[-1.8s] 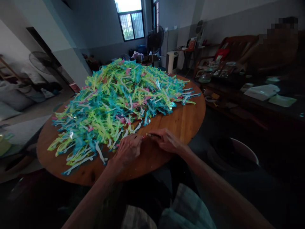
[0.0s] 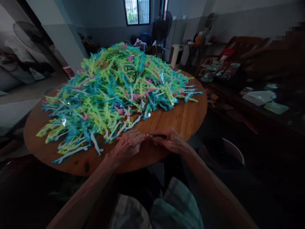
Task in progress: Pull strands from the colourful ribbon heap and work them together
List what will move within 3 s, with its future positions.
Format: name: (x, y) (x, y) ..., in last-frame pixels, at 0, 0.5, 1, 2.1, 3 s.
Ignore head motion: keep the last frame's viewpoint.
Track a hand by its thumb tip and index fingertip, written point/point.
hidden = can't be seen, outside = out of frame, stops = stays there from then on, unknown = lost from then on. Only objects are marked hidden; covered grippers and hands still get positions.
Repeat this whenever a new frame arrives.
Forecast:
yellow-green ribbon strand: (147, 135) (120, 151) hidden hidden hidden
white and blue ribbon strand: hidden hidden hidden (141, 137) (154, 134)
left hand: (140, 137)/(142, 143) (105, 158)/(111, 153) (83, 165)/(90, 155) (134, 138)/(142, 136) (141, 140)/(146, 139)
right hand: (153, 139)/(147, 137) (136, 128)/(139, 136) (132, 113)/(132, 115) (159, 137)/(160, 134) (162, 141)/(156, 141)

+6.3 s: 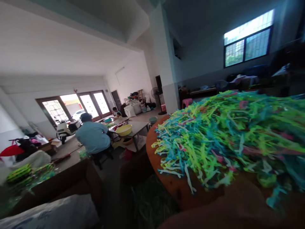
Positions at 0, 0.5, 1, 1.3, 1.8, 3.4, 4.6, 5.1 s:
blue ribbon strand: hidden (276, 211) (275, 226) (288, 220) outside outside hidden hidden

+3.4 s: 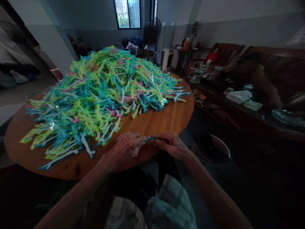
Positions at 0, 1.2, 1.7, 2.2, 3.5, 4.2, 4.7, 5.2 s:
yellow-green ribbon strand: hidden hidden hidden (134, 112) (140, 129) (145, 134) stops
right hand: (154, 142)/(149, 140) (143, 124)/(144, 128) (140, 119)/(139, 120) (149, 132)/(146, 133) (147, 130)/(144, 130) (150, 138)/(144, 134) (149, 133)/(144, 133) (148, 135)/(144, 136)

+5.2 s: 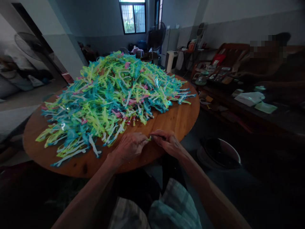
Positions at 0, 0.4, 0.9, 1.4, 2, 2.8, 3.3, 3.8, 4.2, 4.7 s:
yellow-green ribbon strand: hidden hidden hidden hidden (141, 119) (140, 123) (136, 144) (132, 144) (134, 145) (137, 144)
left hand: (145, 141)/(145, 144) (145, 140)/(143, 148) (147, 141)/(144, 147) (144, 143)/(143, 149) (130, 151)/(131, 158) (92, 158)/(93, 149) (127, 149)/(130, 150) (125, 148)/(127, 151) (132, 147)/(132, 148) (133, 147)/(138, 147)
right hand: (152, 137)/(148, 138) (153, 137)/(149, 139) (154, 135)/(152, 139) (153, 138)/(152, 142) (144, 151)/(140, 154) (146, 129)/(142, 131) (140, 129)/(141, 134) (139, 131)/(138, 132) (145, 142)/(144, 141) (144, 145)/(139, 145)

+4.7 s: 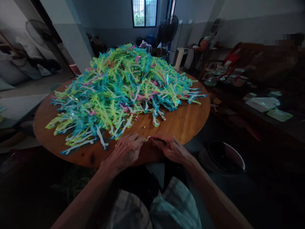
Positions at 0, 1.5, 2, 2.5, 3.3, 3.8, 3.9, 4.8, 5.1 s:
pale green and white ribbon strand: (155, 119) (154, 119) (148, 136) (151, 135) (154, 135) (153, 135) (153, 136) (144, 147) hidden
right hand: (152, 141)/(147, 141) (160, 133)/(152, 130) (157, 142)/(151, 143) (163, 122)/(161, 120) (164, 138)/(158, 137) (159, 139)/(154, 138) (159, 139)/(154, 138) (149, 150)/(143, 151) (144, 122)/(145, 122)

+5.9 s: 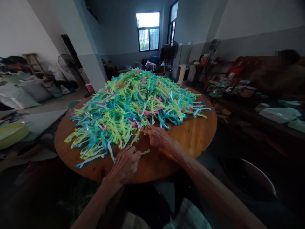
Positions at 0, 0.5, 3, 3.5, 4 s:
left hand: (136, 156)/(138, 161) (141, 152)/(142, 156) (92, 166)/(96, 158) unknown
right hand: (152, 138)/(146, 135) (155, 143)/(152, 144) (153, 139)/(152, 139) (157, 142)/(159, 142) (149, 161)/(150, 147)

